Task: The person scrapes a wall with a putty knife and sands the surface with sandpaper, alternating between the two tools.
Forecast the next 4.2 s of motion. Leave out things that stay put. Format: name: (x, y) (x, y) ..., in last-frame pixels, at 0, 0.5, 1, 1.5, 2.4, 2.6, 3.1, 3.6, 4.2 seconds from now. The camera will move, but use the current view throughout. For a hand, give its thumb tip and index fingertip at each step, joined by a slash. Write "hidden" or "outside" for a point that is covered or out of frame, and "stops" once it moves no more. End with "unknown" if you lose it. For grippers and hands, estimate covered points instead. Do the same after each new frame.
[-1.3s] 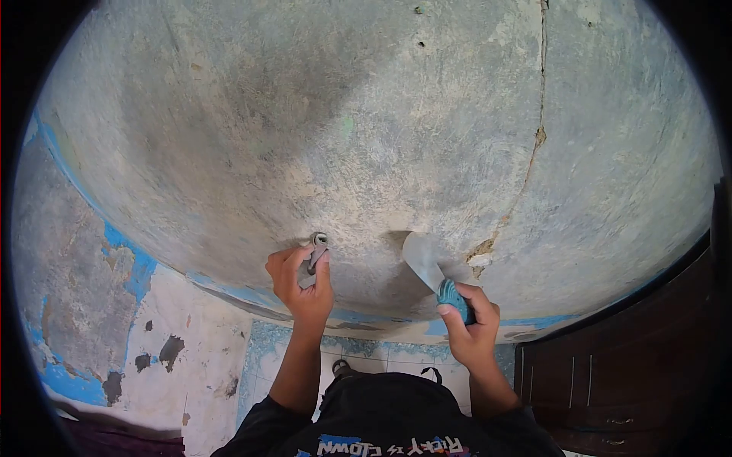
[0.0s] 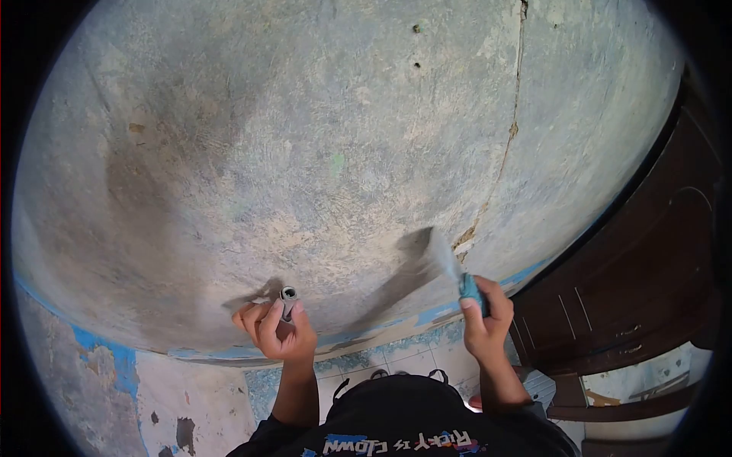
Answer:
putty knife with teal handle: (456, 272) (455, 271) (435, 277) (437, 279) (436, 278) (493, 244) (442, 263) (412, 275) (391, 243)
rolled gray sandpaper: (288, 306) (294, 301) (301, 296) stops
left hand: (292, 302)/(281, 301) (298, 297)/(287, 296) (302, 292)/(293, 294) (302, 294)/(295, 295) (306, 292)/(298, 294) (306, 293)/(297, 295) (302, 295)/(294, 297) stops
right hand: (457, 299)/(466, 280) (455, 300)/(464, 283) (449, 300)/(454, 282) (456, 296)/(457, 281) (447, 299)/(452, 283) (484, 278)/(490, 267) (464, 284)/(478, 261) (429, 297)/(444, 271) (404, 279)/(428, 244)

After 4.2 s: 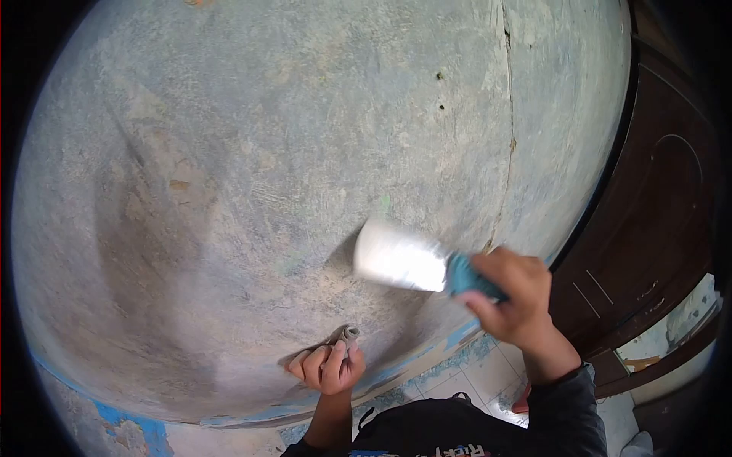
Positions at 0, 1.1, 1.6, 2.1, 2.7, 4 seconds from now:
putty knife with teal handle: (432, 267) (443, 250) (442, 281) (493, 281) (479, 308) (483, 314)
rolled gray sandpaper: (347, 342) (346, 340) (341, 336) (375, 258) (369, 279) (380, 260)
left hand: (344, 340)/(340, 344) (345, 341)/(338, 341) (347, 341)/(336, 332) (378, 269)/(360, 254) (373, 283)/(355, 278) (380, 274)/(373, 261)
right hand: (451, 297)/(466, 259) (460, 280)/(477, 245) (455, 306)/(463, 285) (504, 304)/(502, 294) (493, 323)/(493, 310) (498, 327)/(494, 318)

